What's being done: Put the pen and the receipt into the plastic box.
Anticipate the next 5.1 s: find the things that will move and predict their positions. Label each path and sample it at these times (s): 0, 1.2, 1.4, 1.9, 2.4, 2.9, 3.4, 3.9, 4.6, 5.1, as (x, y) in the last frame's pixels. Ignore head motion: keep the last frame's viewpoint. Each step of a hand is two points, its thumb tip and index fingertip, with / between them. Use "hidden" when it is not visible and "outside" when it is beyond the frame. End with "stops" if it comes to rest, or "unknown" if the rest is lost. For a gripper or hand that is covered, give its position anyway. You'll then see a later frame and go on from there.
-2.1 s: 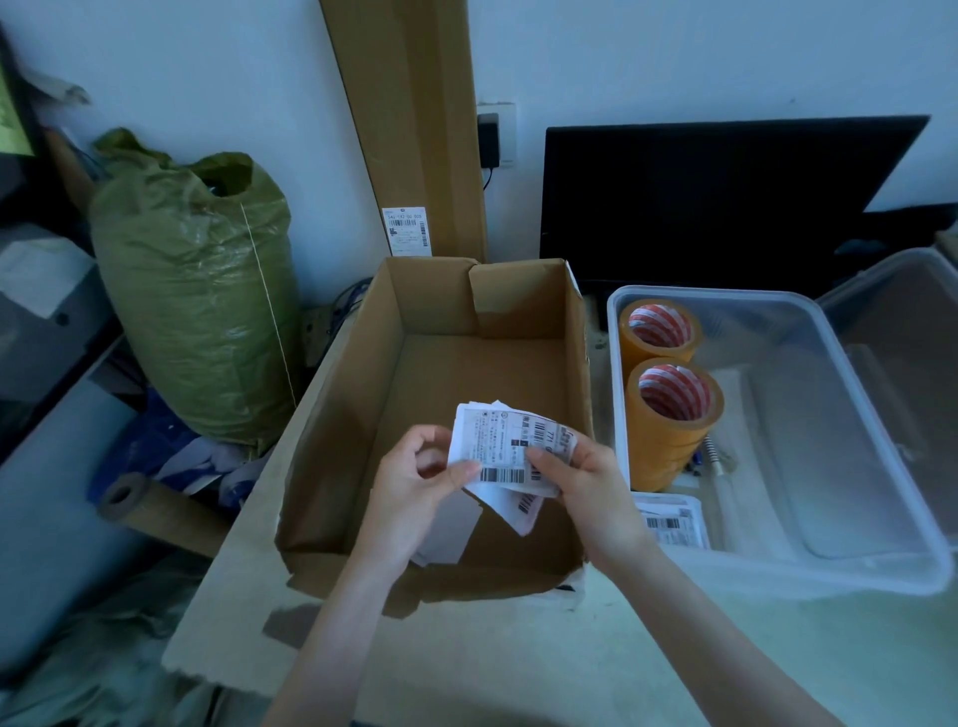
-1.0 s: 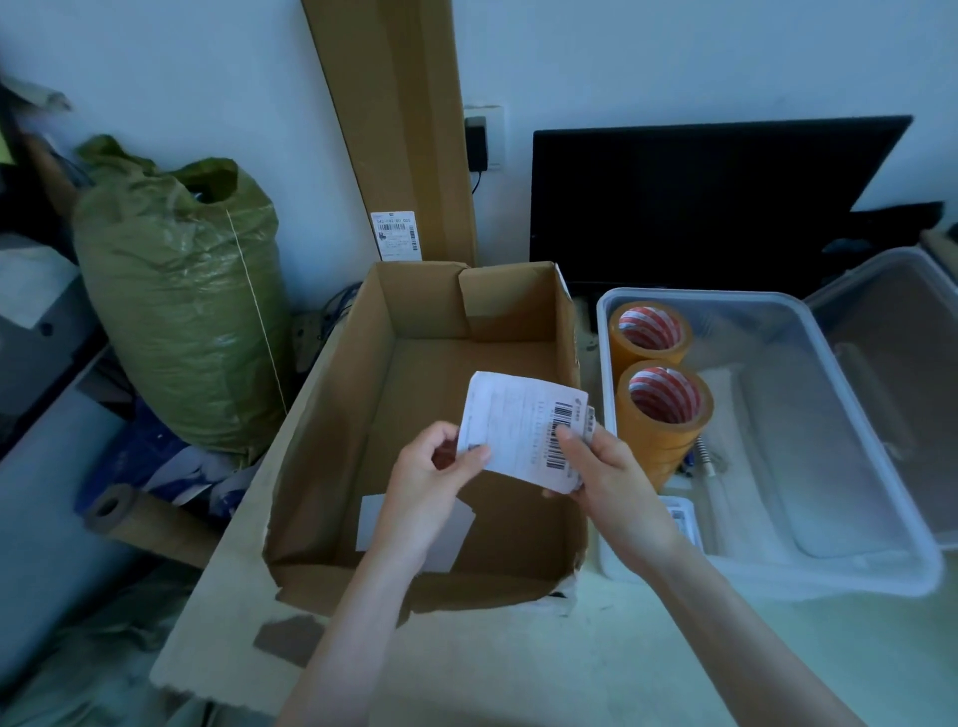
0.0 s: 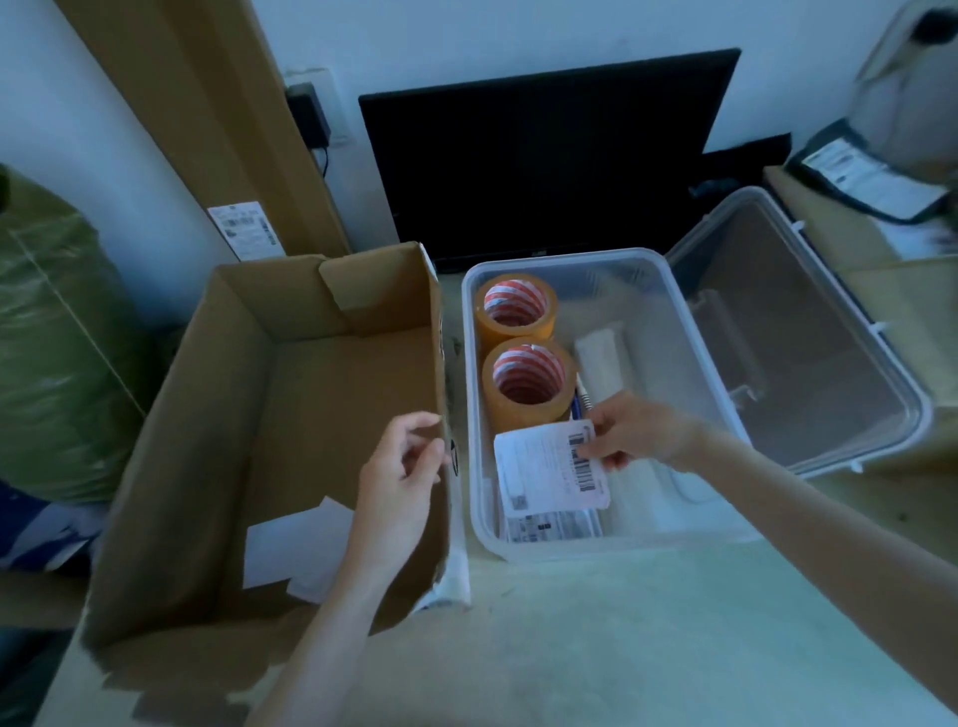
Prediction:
white receipt with faint print: (549, 468) (528, 512) stops
white receipt with bold barcodes: (280, 549) (280, 549) (280, 549) (280, 549) (278, 557) (293, 568) (287, 442) (355, 453) (392, 433) (392, 432)
small stack of white receipts: (325, 552) (325, 552) (325, 552) (325, 552) (325, 552) (325, 552) (325, 552) (325, 552) (346, 544) (348, 540)
left hand: (441, 439)/(445, 417) (365, 451)/(384, 449) (307, 450)/(322, 445) (330, 539)/(305, 500) (339, 554)/(312, 500) (301, 575)/(308, 503) (256, 465)/(254, 449) (293, 499)/(276, 489) (338, 558)/(292, 521) (339, 556)/(302, 519)
right hand: (583, 453)/(578, 457) (520, 405)/(506, 401) (454, 411)/(436, 408) (356, 476)/(338, 471) (364, 476)/(345, 473) (372, 475)/(350, 473) (368, 471)/(348, 474) (363, 465)/(352, 466) (410, 444)/(400, 439) (410, 441)/(398, 434)

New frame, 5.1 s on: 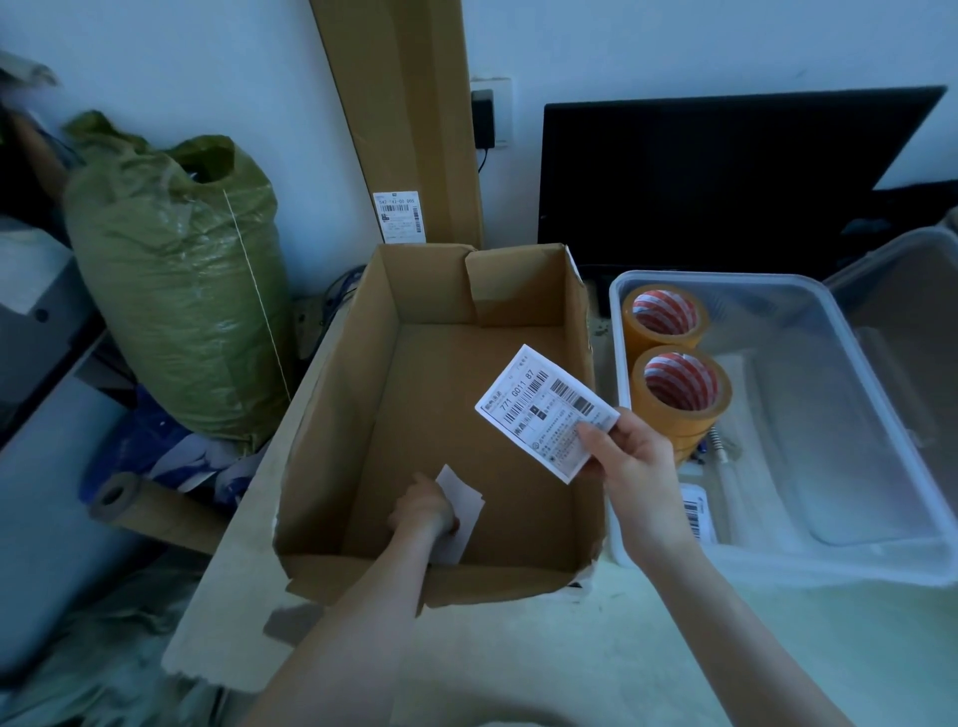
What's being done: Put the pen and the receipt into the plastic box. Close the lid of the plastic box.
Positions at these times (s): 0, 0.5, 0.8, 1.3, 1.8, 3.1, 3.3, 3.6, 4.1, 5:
white receipt with bold barcodes: (546, 414) (547, 415) (549, 419) (538, 414) (564, 417) (608, 435) (609, 431) (682, 437) (669, 511) (662, 505)
small stack of white receipts: (458, 514) (445, 515) (430, 410) (534, 435) (539, 447) (609, 443) (611, 436) (695, 439) (684, 513) hidden
left hand: (453, 527)/(418, 486) (425, 501)/(420, 494) (422, 412)/(416, 404) (515, 429)/(515, 413) (490, 399)/(490, 368) (570, 439)/(573, 433) (577, 444)/(591, 434) (647, 449)/(656, 436) (634, 463)/(643, 436) (703, 496)/(701, 489)
right hand: (581, 422)/(572, 413) (583, 424)/(570, 411) (590, 420)/(575, 403) (589, 413)/(558, 408) (601, 422)/(581, 408) (663, 446)/(652, 439) (667, 447)/(652, 442) (736, 439)/(745, 447) (711, 514)/(716, 509) (882, 464)/(874, 454)

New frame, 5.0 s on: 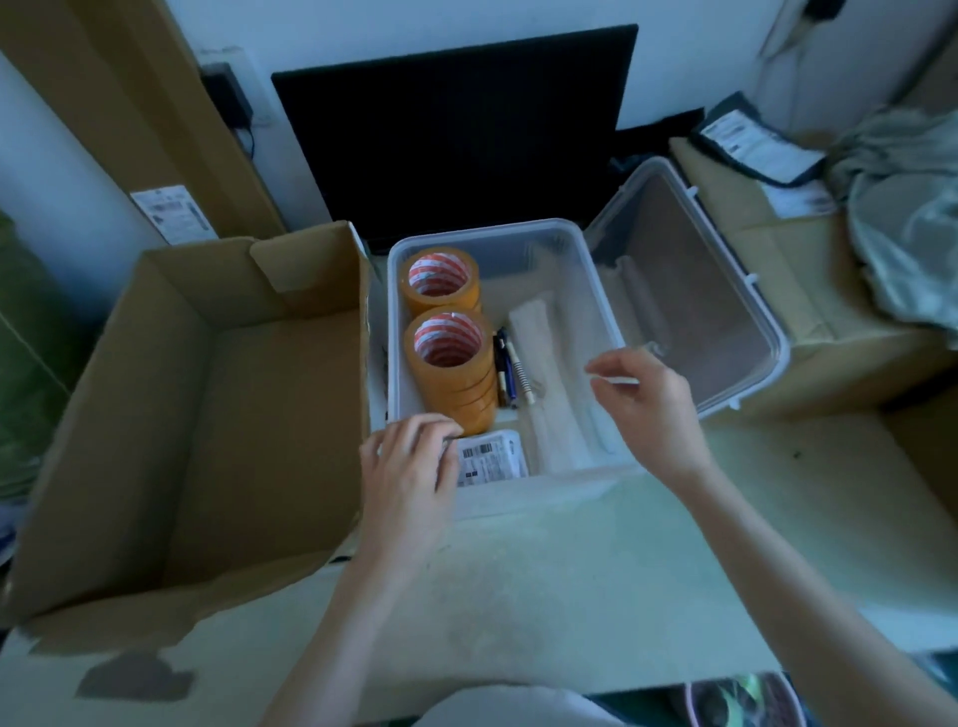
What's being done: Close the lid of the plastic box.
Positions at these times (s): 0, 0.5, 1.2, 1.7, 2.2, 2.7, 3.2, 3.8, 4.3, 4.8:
clear plastic box lid: (684, 289) (684, 289) (672, 268) (546, 270) (515, 338) (505, 347) stops
left hand: (451, 445)/(459, 439) (449, 449)/(462, 447) (448, 445)/(459, 442) (410, 410)/(426, 391) (398, 417)/(374, 380) (402, 430)/(377, 386) (406, 437)/(380, 394) (412, 454)/(402, 420) (406, 455)/(405, 412) (403, 400)/(409, 374)
right hand: (598, 381)/(587, 374) (658, 432)/(683, 436) (659, 383)/(655, 346) (626, 379)/(586, 304) (572, 478)/(520, 409) (530, 422)/(530, 373) (568, 393)/(605, 346) (583, 417)/(609, 383) (584, 406)/(604, 381) (569, 374)/(563, 351)

